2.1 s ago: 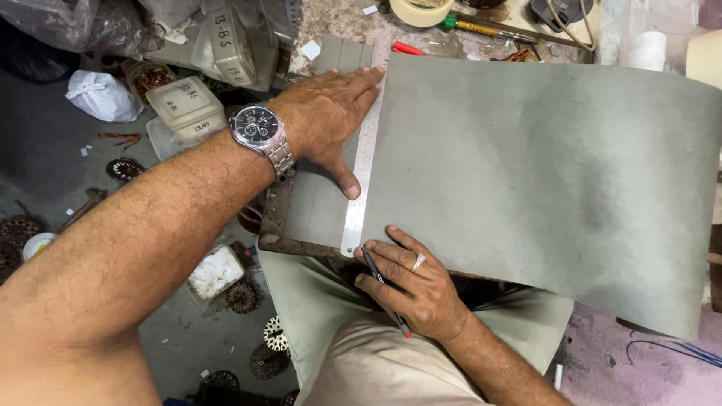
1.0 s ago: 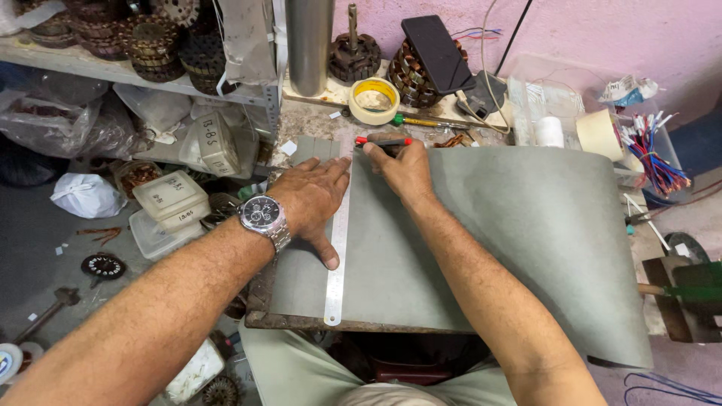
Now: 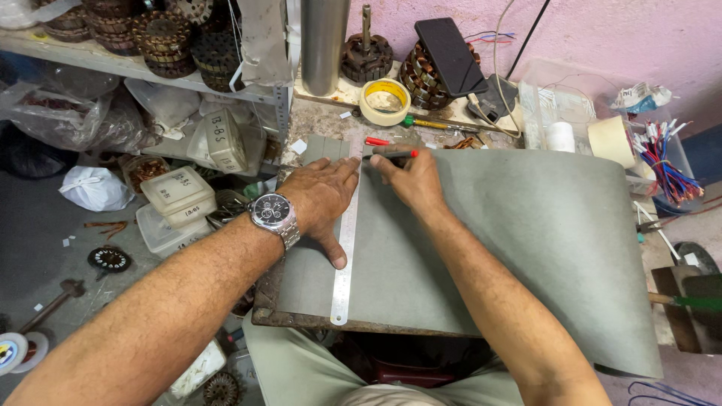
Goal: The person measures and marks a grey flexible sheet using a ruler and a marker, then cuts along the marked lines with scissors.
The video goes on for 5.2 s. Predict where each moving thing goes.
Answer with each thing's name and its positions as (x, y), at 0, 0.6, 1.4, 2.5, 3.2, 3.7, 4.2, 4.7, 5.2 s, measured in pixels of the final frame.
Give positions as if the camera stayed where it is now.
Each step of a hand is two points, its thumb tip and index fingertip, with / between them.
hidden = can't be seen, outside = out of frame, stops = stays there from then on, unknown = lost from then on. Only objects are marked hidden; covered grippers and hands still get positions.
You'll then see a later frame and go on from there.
grey marker with red end: (391, 155) (386, 247) (402, 318) (357, 337) (362, 347) (364, 346) (358, 349) stops
left hand: (334, 272)/(351, 171) (333, 271)/(350, 177) (333, 267)/(350, 172) (322, 262)/(343, 165) stops
right hand: (373, 159)/(376, 153) (367, 253)/(367, 240) (378, 324)/(370, 306) (345, 346)/(330, 322) (347, 351)/(335, 335) stops

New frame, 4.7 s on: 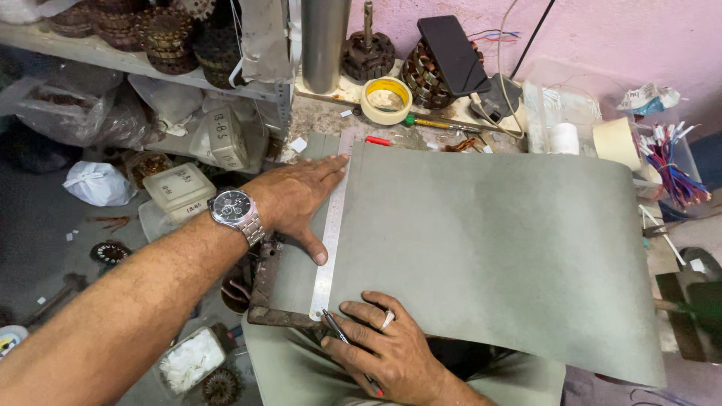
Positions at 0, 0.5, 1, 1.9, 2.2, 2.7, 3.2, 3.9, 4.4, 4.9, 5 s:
steel ruler: (334, 222) (334, 223) (333, 224) (331, 218) (331, 218) (331, 218) (331, 218) (331, 218) (354, 211) (348, 203) (348, 203)
grey marker with red end: (352, 352) (352, 351) (400, 244) (380, 139) (379, 138) (375, 157) (363, 256) (397, 354) (498, 363) (529, 386) (537, 377)
left hand: (314, 265)/(340, 166) (316, 266)/(340, 168) (314, 267)/(339, 171) (310, 260)/(336, 165) (312, 262)/(337, 163) (310, 258)/(337, 164) (312, 259)/(337, 168) (317, 260)/(342, 165) (358, 220)/(351, 154) (370, 131)/(366, 125) (381, 134)/(375, 126)
right hand: (342, 359)/(327, 340) (339, 358)/(326, 339) (381, 248)/(373, 229) (366, 144)/(368, 135) (364, 142)/(368, 133) (361, 163)/(362, 153) (349, 263)/(349, 244) (380, 367)/(373, 341) (475, 365)/(466, 330) (505, 384)/(505, 350) (518, 375)/(514, 341)

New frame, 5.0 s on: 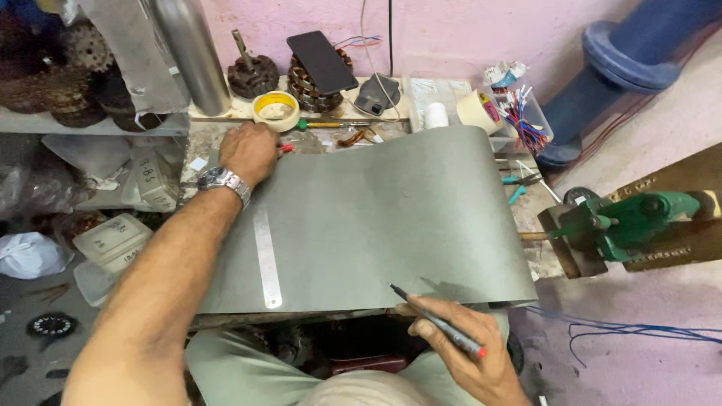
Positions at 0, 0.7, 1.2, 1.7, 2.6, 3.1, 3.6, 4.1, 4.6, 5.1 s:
grey flexible sheet: (367, 229) (367, 229) (367, 229) (395, 209) (418, 215) (407, 209) (408, 211) (427, 214) (471, 184) (476, 189)
steel ruler: (262, 222) (262, 222) (262, 222) (262, 222) (314, 212) (273, 196) (265, 212) stops
grey marker with red end: (439, 323) (442, 263) (456, 291) (531, 284) (555, 267) (545, 213) hidden hidden hidden hidden
red marker cap: (284, 148) (369, 247) (416, 286) (480, 254) (549, 222) (535, 191) hidden hidden hidden hidden
left hand: (284, 150)/(278, 145) (358, 258)/(362, 245) (392, 303)/(399, 282) (393, 322)/(398, 292) (331, 297)/(313, 257) (314, 304)/(282, 240) (313, 306)/(295, 247) (312, 324)/(305, 271) (288, 220)/(321, 208) (371, 199)/(431, 206)
right hand: (423, 325)/(417, 298) (424, 263)/(414, 245) (432, 294)/(420, 283) (506, 282)/(497, 265) (508, 324)/(547, 240) (536, 210)/(529, 211) (573, 243)/(565, 222) (390, 330)/(409, 274) (490, 310)/(482, 234) (524, 335)/(484, 259)

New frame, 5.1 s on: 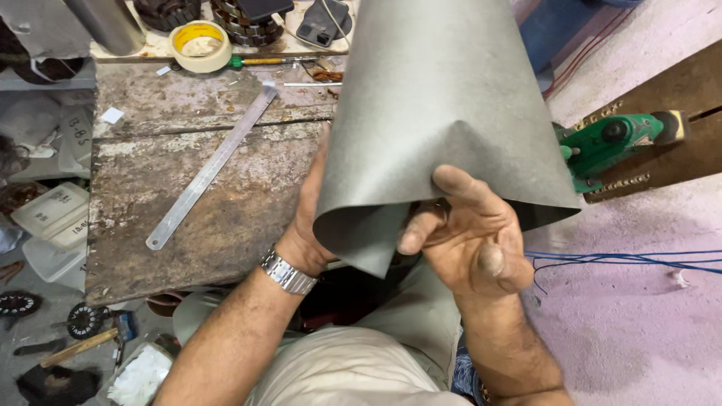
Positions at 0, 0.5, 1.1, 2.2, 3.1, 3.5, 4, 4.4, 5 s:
grey flexible sheet: (440, 107) (449, 101) (424, 92) (471, 79) outside (443, 62) (417, 105) stops
blue-handled scissors: hidden hidden hidden (410, 234) (530, 278) (418, 273) (377, 280) (379, 274) (377, 271)
left hand: (321, 132)/(393, 134) (340, 88)/(310, 14) (299, 86)/(239, 6) (359, 151)/(338, 55) (513, 141)/(548, 37) (358, 192)/(338, 94) (313, 217)/(283, 135) stops
right hand: (495, 256)/(450, 182) (422, 216)/(416, 196) (389, 225)/(396, 207) (403, 248)/(412, 218) (516, 360)/(529, 270) (430, 357)/(417, 245) (379, 349)/(378, 264) (379, 337)/(382, 257) (384, 345)/(382, 254)

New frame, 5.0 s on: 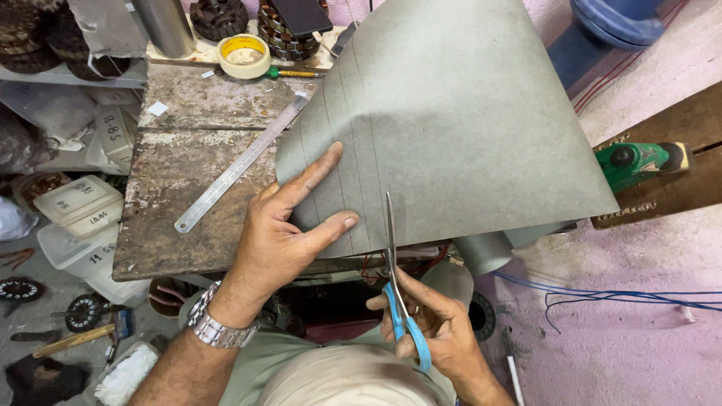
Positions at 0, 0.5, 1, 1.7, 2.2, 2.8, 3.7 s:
grey flexible sheet: (449, 130) (447, 127) (447, 125) (445, 127) (447, 126) (460, 124) (468, 122)
right hand: (401, 354)/(398, 268) (396, 348)/(396, 264) (399, 347)/(397, 263) (397, 347)/(395, 263) (395, 346)/(396, 263) (385, 335)/(392, 262) (388, 337)/(397, 272)

